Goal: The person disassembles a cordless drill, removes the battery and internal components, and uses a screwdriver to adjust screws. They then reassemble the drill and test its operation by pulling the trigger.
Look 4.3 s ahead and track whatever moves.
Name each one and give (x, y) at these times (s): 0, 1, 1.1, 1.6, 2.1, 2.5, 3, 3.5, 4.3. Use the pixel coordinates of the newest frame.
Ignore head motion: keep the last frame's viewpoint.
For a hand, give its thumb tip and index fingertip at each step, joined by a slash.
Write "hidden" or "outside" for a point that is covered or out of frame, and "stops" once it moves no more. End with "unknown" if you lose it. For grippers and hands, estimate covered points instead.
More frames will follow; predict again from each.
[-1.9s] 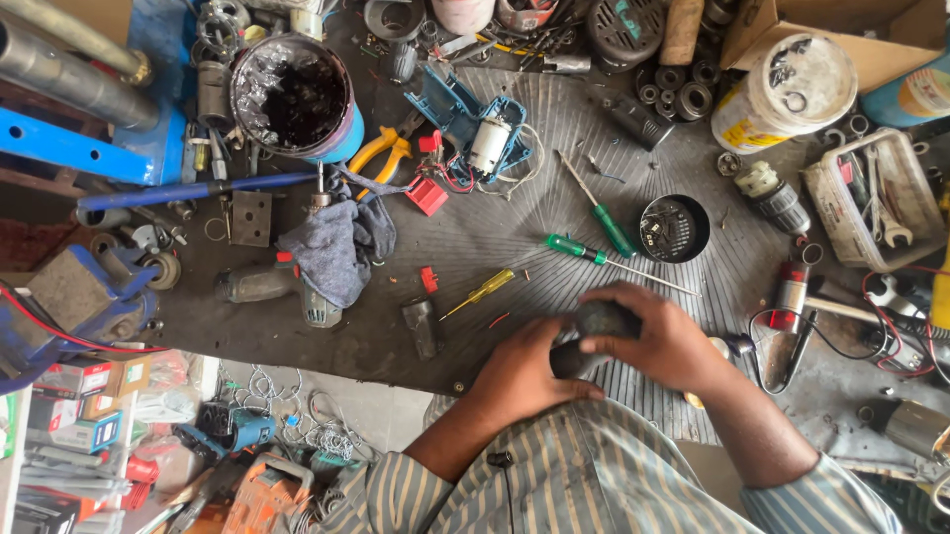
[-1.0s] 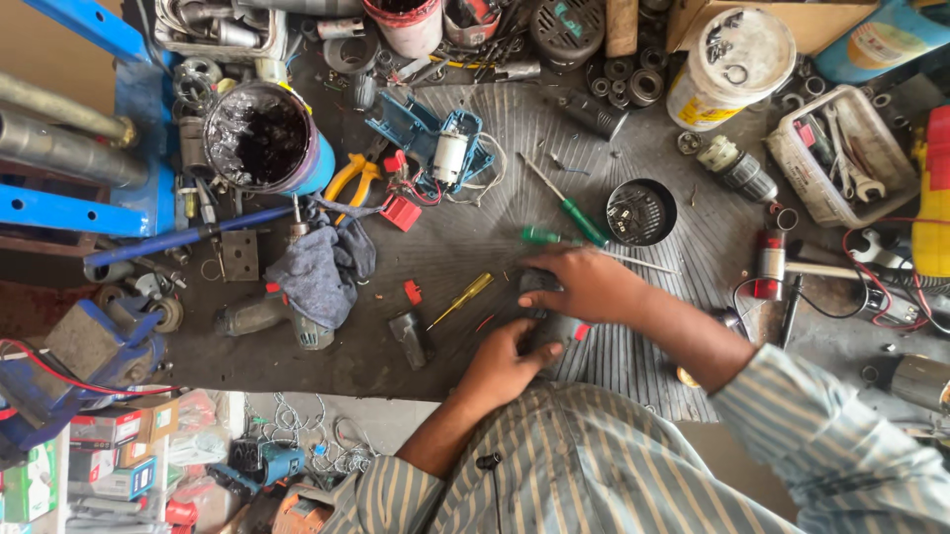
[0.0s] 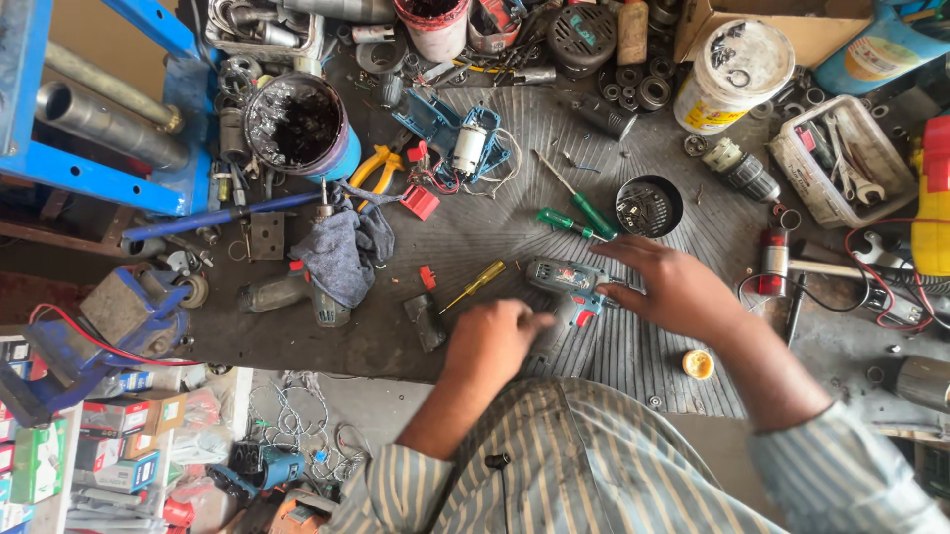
cordless drill body with motor and chuck: (576, 294) (584, 300) (582, 301) (578, 301) (590, 296) (585, 292) (585, 304) (606, 300) (604, 298)
blue-grey drill housing half: (561, 294) (598, 309) (606, 311) (616, 300) (608, 293) (579, 296) (612, 308) (654, 295) (650, 281)
left hand: (549, 320)/(528, 303) (536, 302)/(535, 269) (539, 303)/(536, 273) (531, 293)/(534, 268) (533, 378)/(524, 339) (535, 368)/(526, 345) (559, 317)/(552, 285) (605, 318)/(599, 271) (617, 317)/(607, 264)
right hand: (601, 296)/(591, 250) (616, 325)/(609, 263) (612, 320)/(605, 264) (609, 318)/(599, 266) (574, 352)/(534, 331) (573, 364)/(535, 336) (606, 331)/(586, 282) (625, 318)/(617, 277) (623, 316)/(612, 275)

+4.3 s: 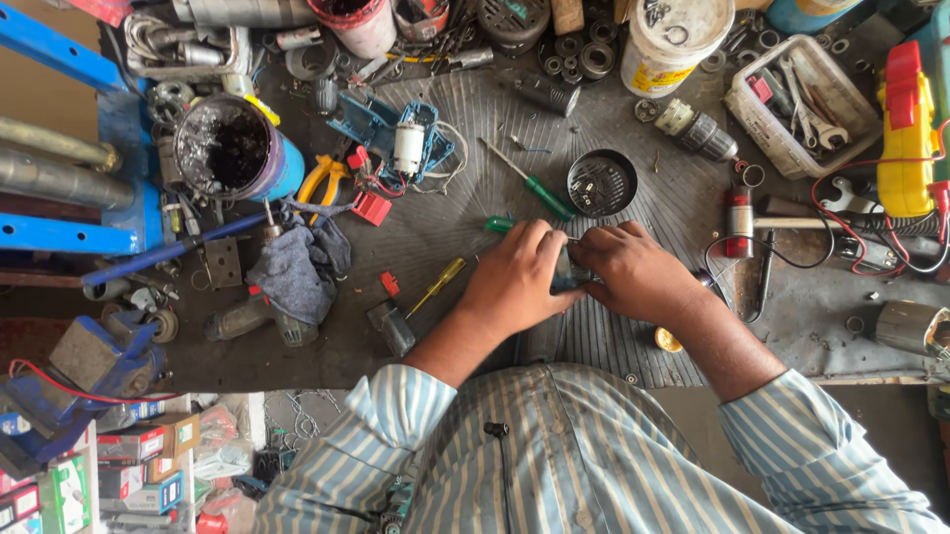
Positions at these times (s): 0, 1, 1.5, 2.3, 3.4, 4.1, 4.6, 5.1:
cordless drill body with motor and chuck: (566, 279) (530, 285) stops
blue-grey drill housing half: (561, 279) (383, 257) stops
small yellow screwdriver: (439, 283) (439, 283) (439, 283) (451, 299) (452, 257) (477, 304) (453, 293) (452, 290)
left hand: (579, 298)/(563, 245) (499, 327)/(499, 304) (446, 287)/(441, 252) (480, 299)/(456, 285) (484, 263)/(463, 243) (499, 316)/(488, 298) (482, 301)/(467, 290) (483, 300)/(463, 287)
right hand: (588, 294)/(573, 254) (517, 298)/(512, 259) (512, 300)/(508, 258) (513, 293)/(508, 258) (511, 292)/(509, 259) (509, 296)/(512, 262) (520, 297)/(509, 260) (521, 296)/(510, 260)

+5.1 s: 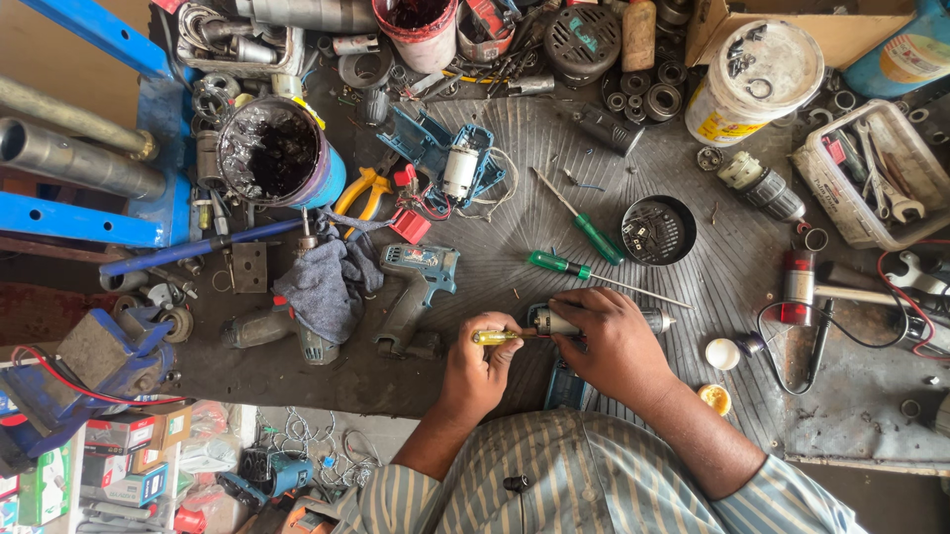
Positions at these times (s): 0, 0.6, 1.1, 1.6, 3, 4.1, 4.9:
small yellow screwdriver: (500, 337) (502, 344) (481, 319) (494, 332) (497, 340) (489, 328) (489, 334)
left hand: (520, 342)/(500, 325) (525, 342)/(503, 330) (495, 317)/(489, 310) (513, 333)/(503, 325) (519, 335)/(507, 327) (503, 330)/(496, 317) (505, 335)/(499, 324)

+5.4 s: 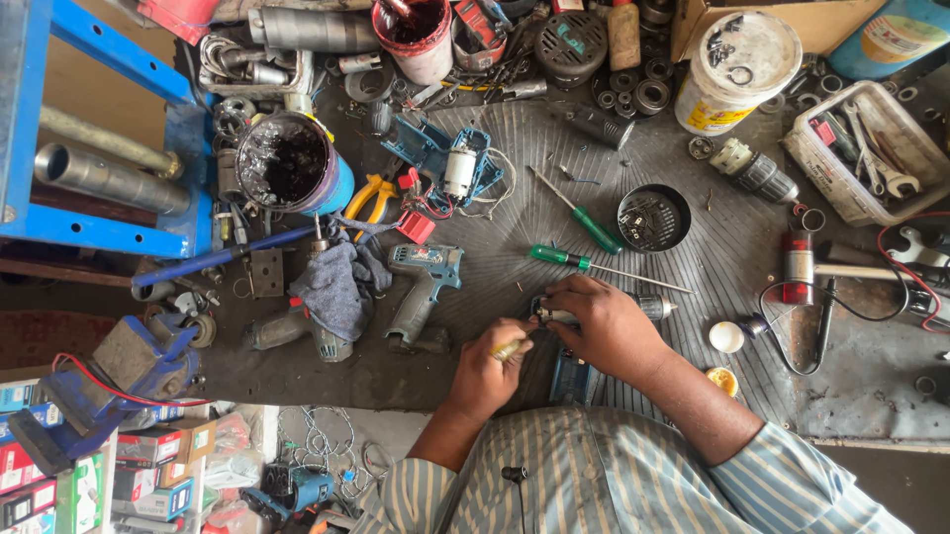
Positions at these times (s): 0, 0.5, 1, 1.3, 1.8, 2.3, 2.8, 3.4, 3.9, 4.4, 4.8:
small yellow screwdriver: (511, 347) (500, 338) (510, 354) (476, 314) (488, 316) (494, 317) (493, 324) (508, 342) (505, 337) (506, 291) (496, 312)
left hand: (531, 341)/(518, 331) (516, 338)/(508, 326) (531, 347)/(519, 336) (490, 314)/(487, 306) (505, 315)/(498, 305) (511, 317)/(505, 307) (511, 322)/(505, 312) (529, 334)/(517, 324) (524, 335)/(512, 324) (515, 306)/(492, 300) (450, 296)/(427, 283)

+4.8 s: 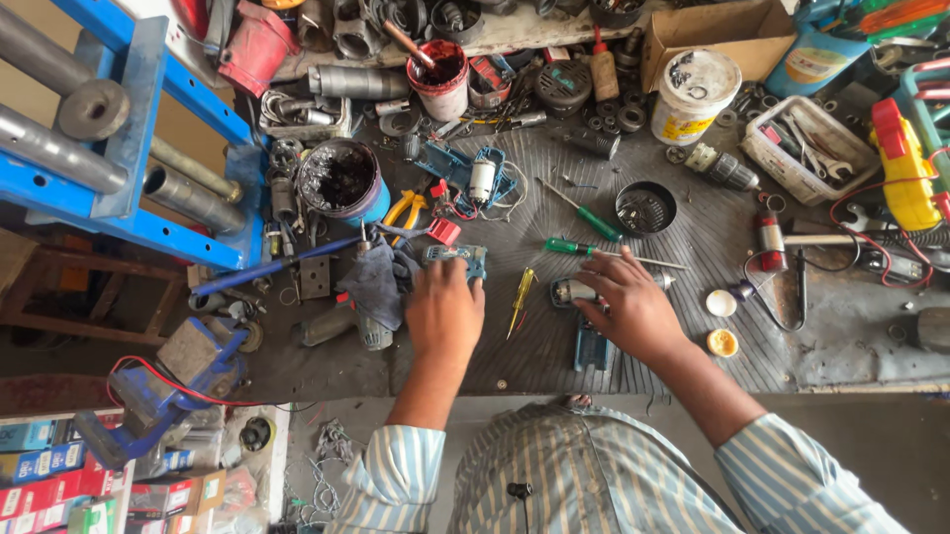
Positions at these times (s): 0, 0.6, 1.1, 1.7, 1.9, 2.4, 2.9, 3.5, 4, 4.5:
cordless drill body with motor and chuck: (591, 300) (595, 295) (612, 284) (604, 298) (600, 297) (598, 298) (597, 294) (592, 306) stops
blue-grey drill housing half: (456, 267) (481, 261) (586, 292) (587, 306) (585, 307) (584, 308) (589, 302) (581, 313) (578, 312) (591, 307)
left hand: (481, 283)/(461, 272) (491, 291)/(466, 262) (610, 357)/(578, 297) (605, 381)/(581, 323) (605, 380)/(579, 324) (615, 374)/(579, 332) (600, 337)/(575, 260) (587, 382)/(557, 349) (574, 380)/(564, 354) (610, 350)/(565, 352)
right hand: (578, 306)/(576, 277) (593, 332)/(601, 295) (618, 297)/(603, 254) (621, 304)/(604, 269) (617, 305)/(603, 273) (612, 309)/(601, 273) (603, 304)/(589, 266) (602, 340)/(581, 277) (602, 349)/(582, 272) (586, 307)/(577, 270)

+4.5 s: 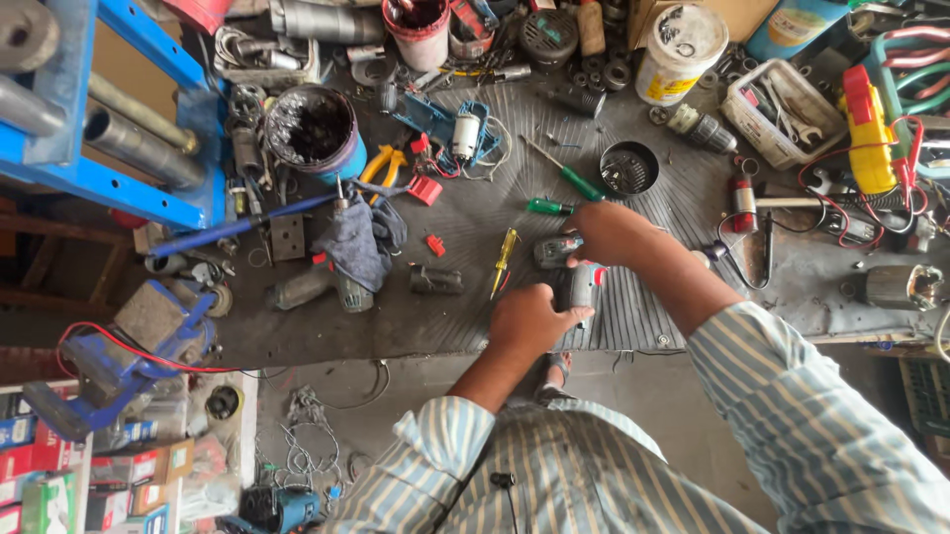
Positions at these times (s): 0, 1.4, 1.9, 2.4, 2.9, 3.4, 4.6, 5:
cordless drill body with motor and chuck: (579, 267) (585, 272) (590, 255) (607, 285) (615, 294) (552, 273) (567, 282) (574, 269)
blue-grey drill housing half: (572, 270) (575, 272) (584, 264) (600, 291) (608, 300) (546, 274) (561, 287) (565, 274)
left hand: (590, 311)/(546, 313) (568, 257)/(556, 255) (557, 249)/(562, 230) (579, 330)/(552, 289) (592, 340)/(557, 298) (567, 302)/(536, 301) (535, 278)/(540, 255) (545, 274)/(546, 236)
right hand: (567, 269)/(559, 233) (572, 278)/(553, 242) (602, 282)/(587, 238) (623, 306)/(611, 266) (627, 306)/(618, 271) (536, 261)/(532, 223) (584, 289)/(580, 258) (590, 264)/(592, 228)

